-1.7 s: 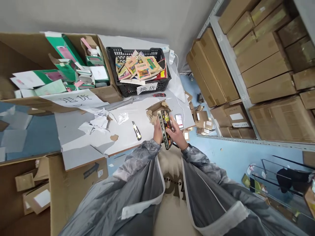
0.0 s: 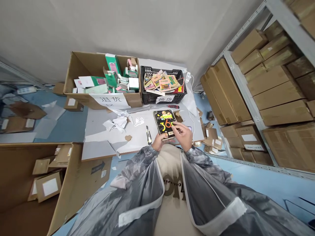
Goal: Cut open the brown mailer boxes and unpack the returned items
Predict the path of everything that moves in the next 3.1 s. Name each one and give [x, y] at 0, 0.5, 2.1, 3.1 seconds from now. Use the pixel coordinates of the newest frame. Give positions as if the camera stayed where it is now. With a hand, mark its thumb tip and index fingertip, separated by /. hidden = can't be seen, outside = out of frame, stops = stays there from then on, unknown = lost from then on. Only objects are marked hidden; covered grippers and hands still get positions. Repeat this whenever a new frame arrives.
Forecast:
black book with 365 on the cover: [166, 124] [166, 125] [171, 81] [171, 81]
left hand: [171, 136]/[172, 129] [163, 128]/[162, 130] [167, 142]/[163, 149] [172, 132]/[170, 137]
right hand: [172, 126]/[171, 128] [170, 124]/[167, 125] [187, 114]/[189, 114] unknown

